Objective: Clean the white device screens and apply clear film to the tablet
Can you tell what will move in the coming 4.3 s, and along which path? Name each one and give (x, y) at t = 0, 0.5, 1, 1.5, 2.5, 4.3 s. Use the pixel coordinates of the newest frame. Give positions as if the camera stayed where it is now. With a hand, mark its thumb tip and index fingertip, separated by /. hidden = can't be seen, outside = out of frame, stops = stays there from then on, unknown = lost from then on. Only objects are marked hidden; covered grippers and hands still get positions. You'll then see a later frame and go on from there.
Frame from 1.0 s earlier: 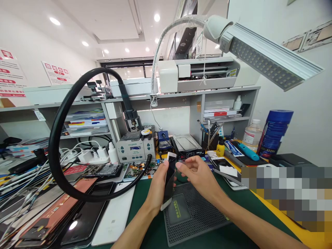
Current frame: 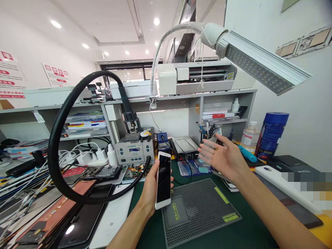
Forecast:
white tablet: (164, 180) (164, 181) (163, 180) (161, 180) (157, 180) (157, 179)
clear screen film: (200, 165) (194, 171) (212, 159) (189, 168) (196, 165) (184, 146)
right hand: (215, 135)/(203, 139) (212, 141)/(200, 148) (227, 134)/(216, 138) (189, 159)/(195, 153) (205, 147)/(198, 148) (191, 143)/(191, 144)

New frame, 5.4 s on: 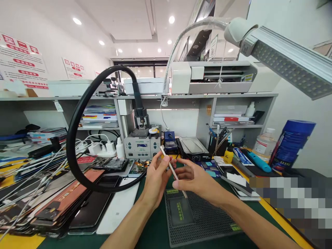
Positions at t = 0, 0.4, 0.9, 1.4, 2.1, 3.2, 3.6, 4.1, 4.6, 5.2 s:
white tablet: (174, 172) (188, 189) (190, 208) (188, 212) (191, 210) stops
small white cleaning wipe: (236, 179) (236, 179) (236, 179) (236, 179) hidden (190, 178) (195, 181) (205, 186) (203, 220) (203, 203)
left hand: (167, 156)/(168, 156) (144, 148)/(165, 154) (154, 151)/(168, 158) (160, 155)/(171, 160) (168, 160)/(175, 166) (187, 176)/(185, 178) (184, 180)/(188, 180) (170, 173)/(175, 173) (175, 168)/(175, 167) (177, 172)/(176, 167)
right hand: (173, 184)/(172, 159) (202, 213)/(183, 180) (212, 229)/(186, 194) (209, 219)/(196, 194) unknown

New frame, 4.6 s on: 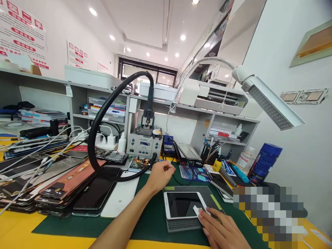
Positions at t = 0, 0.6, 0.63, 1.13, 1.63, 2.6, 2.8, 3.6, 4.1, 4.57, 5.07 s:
small white cleaning wipe: (197, 211) (198, 198) (198, 197) (192, 190) (174, 189) (166, 195) (173, 195) (199, 195) (185, 194) (166, 191) (166, 196)
right hand: (205, 233)/(191, 217) (202, 220)/(197, 201) (201, 218)/(197, 199) (192, 206)/(191, 189) (174, 209)/(173, 189) (163, 220)/(163, 195) unknown

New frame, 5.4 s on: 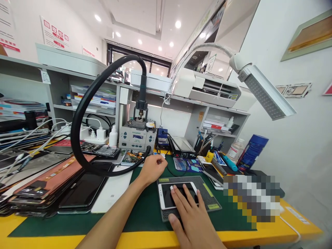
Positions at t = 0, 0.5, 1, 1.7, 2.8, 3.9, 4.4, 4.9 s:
small white cleaning wipe: (173, 188) (193, 186) (190, 188) (163, 198) (191, 196) (190, 180) (180, 179) (159, 183)
right hand: (170, 215)/(169, 190) (192, 209)/(190, 187) (188, 211)/(186, 189) (155, 228)/(157, 197) (192, 221)/(186, 198) (190, 196)/(189, 180) (178, 198)/(178, 179) (156, 206)/(156, 183)

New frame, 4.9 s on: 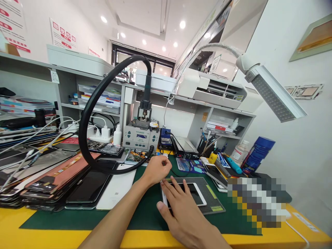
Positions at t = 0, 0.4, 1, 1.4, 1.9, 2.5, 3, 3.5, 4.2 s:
small white cleaning wipe: (162, 183) (159, 186) (161, 199) (171, 200) (199, 197) (191, 182) (167, 181) (163, 187) (190, 190)
right hand: (160, 205)/(159, 182) (157, 213)/(155, 188) (158, 236)/(156, 202) (169, 232)/(165, 203) (199, 220)/(194, 197) (189, 200)/(188, 182) (163, 204)/(165, 183) (155, 220)/(157, 193) (188, 213)/(186, 190)

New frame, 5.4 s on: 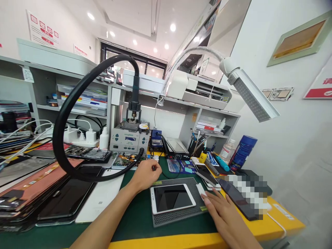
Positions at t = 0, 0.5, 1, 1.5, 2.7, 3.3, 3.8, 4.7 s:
clear screen film: hidden hidden (189, 150) hidden (181, 163) (183, 164) (183, 164) (179, 167)
small white cleaning wipe: (201, 190) (208, 177) (211, 178) (211, 178) (211, 178) (211, 178) (211, 178) hidden
left hand: (160, 169)/(160, 174) (158, 169)/(160, 175) (157, 170)/(160, 175) (158, 171)/(161, 176) (167, 155)/(167, 160) (169, 157)/(165, 164) (165, 162)/(165, 165) (165, 159)/(163, 166)
right hand: (204, 201)/(199, 195) (213, 176)/(208, 176) (195, 150)/(197, 147) unknown

